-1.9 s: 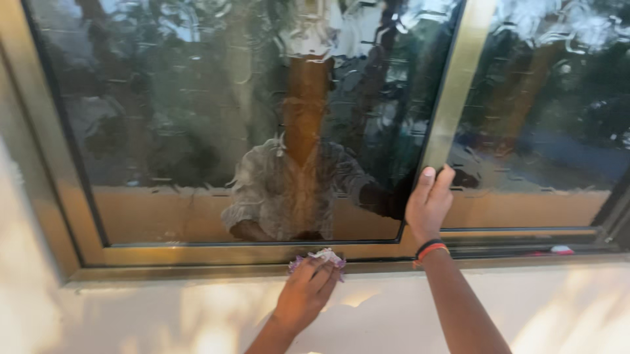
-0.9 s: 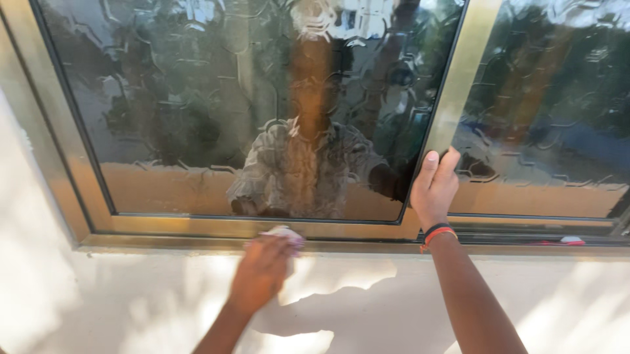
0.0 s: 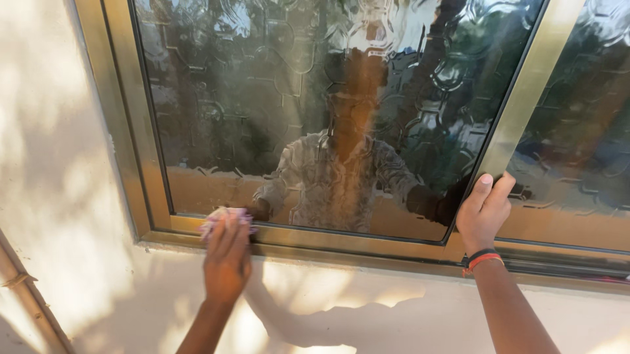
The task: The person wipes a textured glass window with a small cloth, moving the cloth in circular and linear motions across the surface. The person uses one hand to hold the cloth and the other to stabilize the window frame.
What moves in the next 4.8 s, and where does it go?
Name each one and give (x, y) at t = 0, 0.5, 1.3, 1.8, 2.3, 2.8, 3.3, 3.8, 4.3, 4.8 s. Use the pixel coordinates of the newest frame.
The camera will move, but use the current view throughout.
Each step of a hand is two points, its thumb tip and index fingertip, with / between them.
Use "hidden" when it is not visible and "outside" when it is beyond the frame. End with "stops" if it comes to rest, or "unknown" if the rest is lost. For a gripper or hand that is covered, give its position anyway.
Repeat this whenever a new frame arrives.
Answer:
small purple and white cloth: (227, 222) (400, 238) (222, 219) (210, 220) (359, 236) (429, 267) (464, 255) (487, 199) (482, 186) (500, 112)
left hand: (244, 242)/(245, 220) (414, 266)/(423, 249) (233, 230)/(235, 215) (217, 226)/(215, 217) (362, 248)/(362, 241) (429, 274)/(441, 256) (468, 250)/(464, 211) (487, 202)/(472, 150) (456, 166)/(453, 123) (338, 63)/(324, 10)
right hand: (489, 174)/(494, 169) (489, 174)/(495, 167) (487, 176)/(492, 169) (488, 176)/(491, 176) (488, 177)/(489, 180) (486, 182)/(484, 187) (488, 219)/(501, 205) (438, 243)/(477, 215) (470, 200)/(498, 174) (484, 123)/(514, 94)

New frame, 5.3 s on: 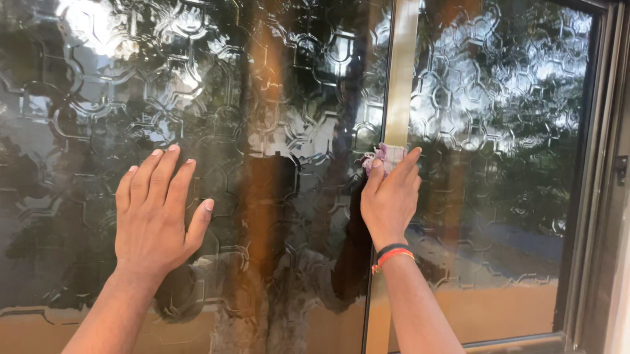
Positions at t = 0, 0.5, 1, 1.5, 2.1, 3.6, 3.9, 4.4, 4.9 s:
small purple and white cloth: (386, 158) (384, 198) (375, 318) outside (365, 348) (383, 137) (388, 162) (373, 187) (385, 64)
left hand: (207, 203)/(189, 162) (206, 203)/(187, 163) (205, 204)/(186, 164) (199, 203)/(181, 164) (200, 204)/(183, 165) (201, 204)/(183, 165) (199, 205)/(181, 165) (195, 206)/(177, 166) (224, 125)/(204, 91)
right hand: (377, 167)/(419, 152) (377, 199)/(422, 183) (369, 321)/(407, 299) outside (350, 347)/(395, 333) (356, 149)/(384, 110) (346, 177)/(380, 142) (339, 205)/(371, 166) (358, 85)/(387, 46)

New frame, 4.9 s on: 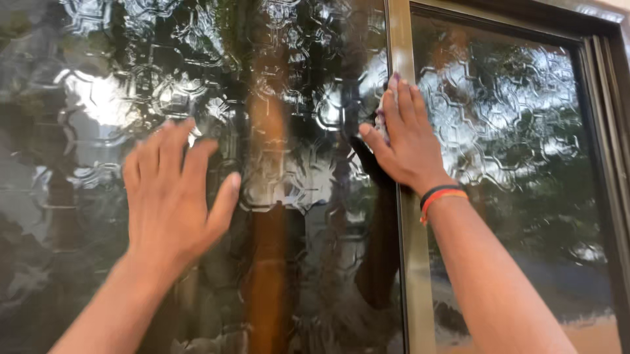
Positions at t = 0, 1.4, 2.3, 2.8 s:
small purple and white cloth: (390, 106) (411, 27) (382, 225) outside
left hand: (229, 181)/(207, 147) (284, 111)/(256, 67) (236, 164)/(210, 109) (240, 163)/(210, 110)
right hand: (364, 128)/(389, 90) (387, 53)/(406, 24) (356, 261)/(379, 211) outside/(370, 322)

